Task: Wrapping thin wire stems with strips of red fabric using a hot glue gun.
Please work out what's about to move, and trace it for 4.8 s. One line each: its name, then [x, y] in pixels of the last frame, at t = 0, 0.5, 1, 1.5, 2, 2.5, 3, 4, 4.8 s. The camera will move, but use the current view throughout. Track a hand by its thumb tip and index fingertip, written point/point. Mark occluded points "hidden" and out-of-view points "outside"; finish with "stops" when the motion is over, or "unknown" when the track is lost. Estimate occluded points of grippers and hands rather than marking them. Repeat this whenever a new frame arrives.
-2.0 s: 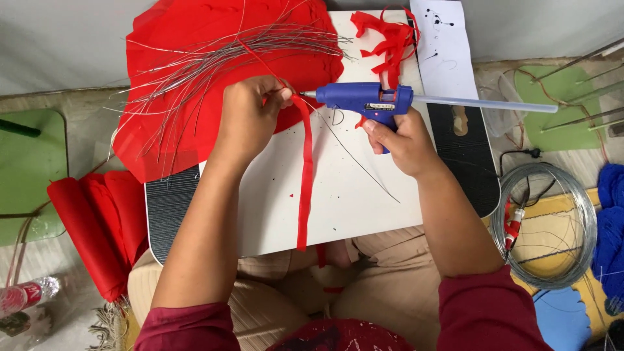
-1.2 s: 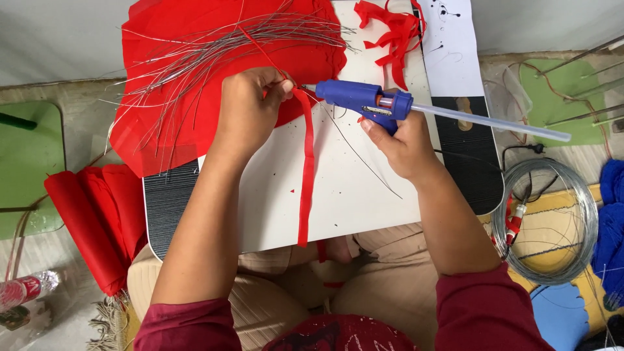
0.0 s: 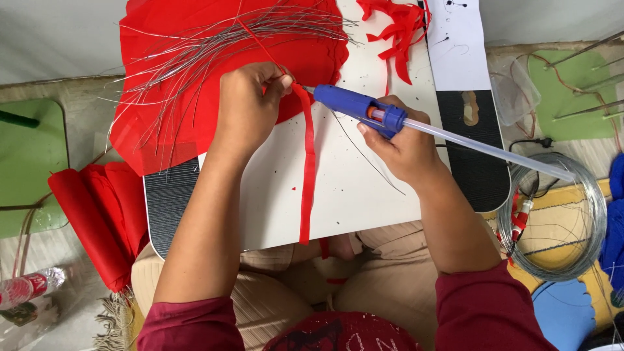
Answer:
blue hot glue gun: [360, 106] [359, 105] [363, 104] [362, 103] [368, 105] [369, 107] [374, 107] [367, 106] [391, 102]
left hand: [282, 79]/[289, 93] [286, 77]/[292, 89] [284, 79]/[291, 91] [285, 78]/[291, 91] [281, 76]/[287, 83] [278, 74]/[284, 85] [276, 71]/[280, 82] [278, 74]/[282, 84] [271, 71]/[275, 79]
right hand: [364, 126]/[371, 112] [360, 125]/[372, 113] [363, 123]/[374, 113] [362, 121]/[377, 112] [367, 122]/[382, 113] [368, 122]/[385, 115] [373, 123]/[389, 116] [367, 122]/[388, 113] [391, 116]/[406, 112]

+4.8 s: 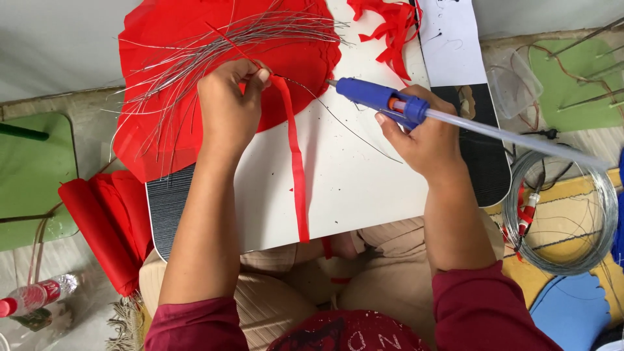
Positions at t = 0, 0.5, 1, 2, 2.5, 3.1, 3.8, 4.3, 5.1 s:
blue hot glue gun: [381, 99] [474, 55] [439, 70] [440, 82] stops
thin wire stem partly wrapped in red: [288, 80] [289, 80] [290, 79] [244, 53] [239, 52] [258, 56] [263, 81] [274, 100] [251, 72]
long red fabric strip: [296, 159] [296, 157] [294, 158] [333, 178] [285, 166] [333, 169] [335, 166] [336, 177] [314, 189]
left hand: [260, 75]/[266, 82] [256, 73]/[265, 80] [260, 68]/[263, 80] [213, 49]/[225, 62] [200, 44]/[215, 57] [222, 51]/[232, 61] [247, 71]/[253, 80] [256, 82]/[263, 92] [221, 54]/[235, 71]
right hand: [382, 114]/[396, 109] [466, 74]/[483, 59] [437, 93]/[434, 71] [285, 112]/[277, 65] [283, 93]/[289, 103] [296, 93]/[290, 83] [304, 66]/[311, 78] [283, 120]/[288, 126] [265, 112]/[290, 124]

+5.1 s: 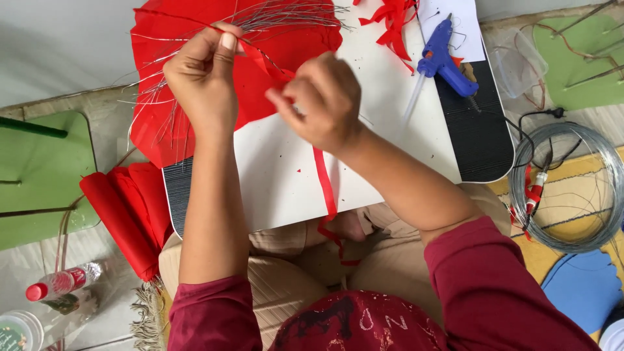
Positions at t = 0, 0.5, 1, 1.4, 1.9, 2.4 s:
thin wire stem partly wrapped in red: [256, 49] [252, 46] [250, 51] [252, 58] [268, 69] [245, 46]
long red fabric strip: [319, 158] [318, 168] [308, 133] [334, 114] [334, 144] [352, 116]
left hand: [228, 32]/[242, 48] [221, 31]/[236, 34] [224, 34]/[237, 42] [239, 37]/[250, 51] [262, 50]/[269, 67] [217, 29]/[231, 34]
right hand: [270, 85]/[295, 96] [281, 79]/[277, 94] [308, 61]/[314, 72] [305, 55]/[316, 64] [286, 125]/[296, 130] [262, 100]/[292, 87]

